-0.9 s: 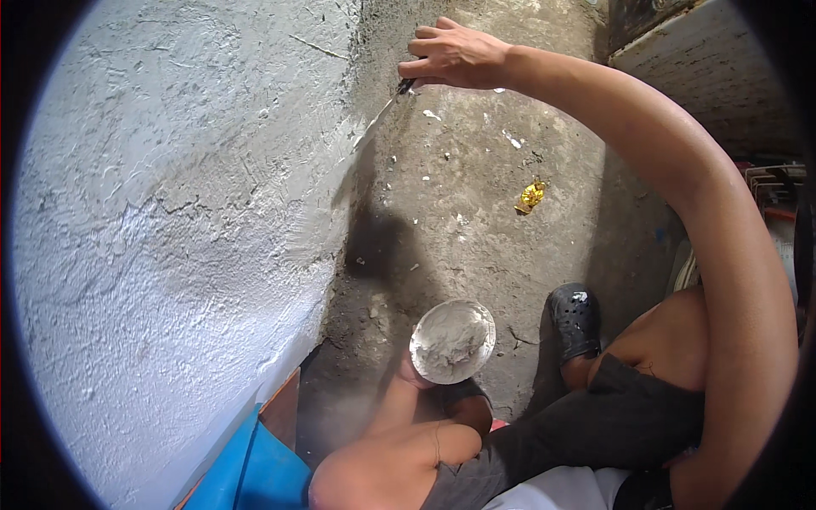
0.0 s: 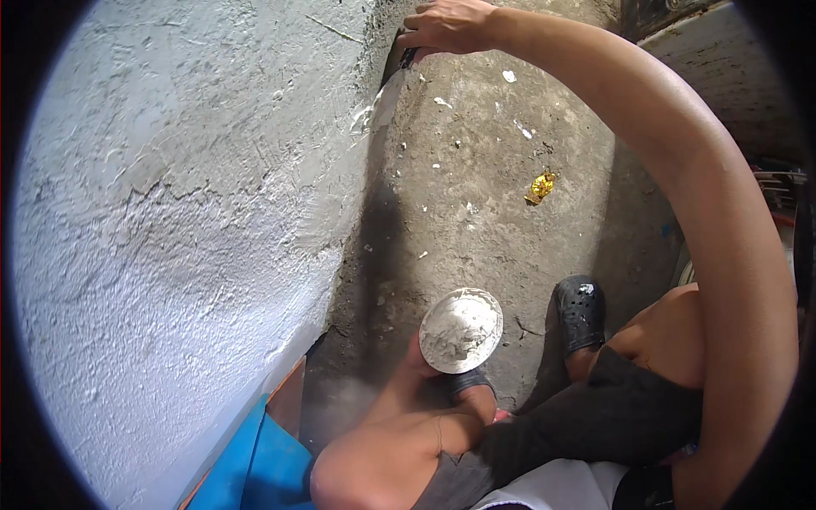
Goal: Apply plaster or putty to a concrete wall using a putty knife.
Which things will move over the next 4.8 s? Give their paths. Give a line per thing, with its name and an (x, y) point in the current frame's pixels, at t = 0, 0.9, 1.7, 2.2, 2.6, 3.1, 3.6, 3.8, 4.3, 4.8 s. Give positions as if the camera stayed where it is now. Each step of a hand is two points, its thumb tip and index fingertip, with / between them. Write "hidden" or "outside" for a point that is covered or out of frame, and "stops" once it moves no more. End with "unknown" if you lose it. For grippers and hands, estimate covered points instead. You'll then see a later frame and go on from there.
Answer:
metal putty knife with black handle: (391, 87) (408, 53) (412, 54) (363, 85) (431, 51) (426, 125) (413, 59) (445, 80) (403, 62) (384, 191)
right hand: (417, 59)/(412, 46) (448, 29)/(455, 15) (460, 38)/(473, 24) (399, 57)/(409, 39) (478, 33)/(474, 26) (471, 111)/(466, 91) (460, 55)/(470, 47) (483, 84)/(495, 77) (448, 57)/(457, 50) (430, 181)/(438, 162)

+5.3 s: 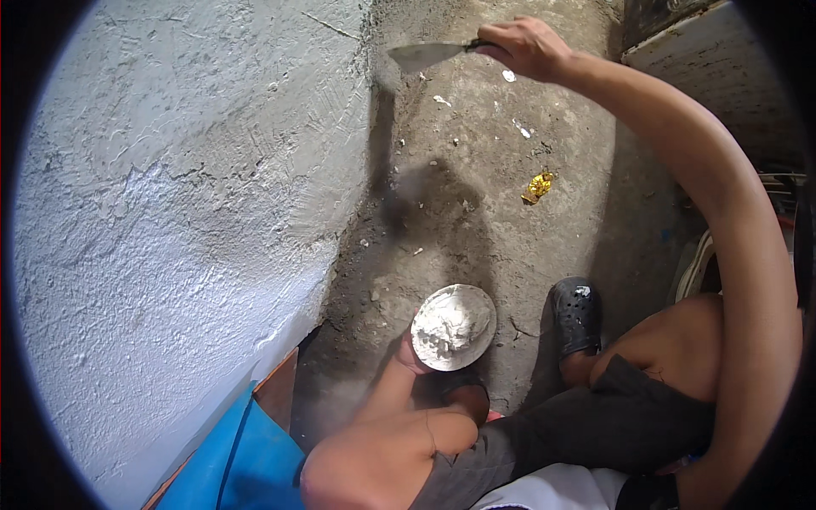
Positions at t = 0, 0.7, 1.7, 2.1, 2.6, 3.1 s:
metal putty knife with black handle: (436, 54) (406, 82) (389, 86) (398, 63) (391, 90) (386, 103)
right hand: (475, 57)/(483, 49) (454, 62)/(449, 57) (424, 69)/(428, 49) (433, 47)/(441, 34) (440, 76)/(447, 57) (437, 90)/(446, 64)

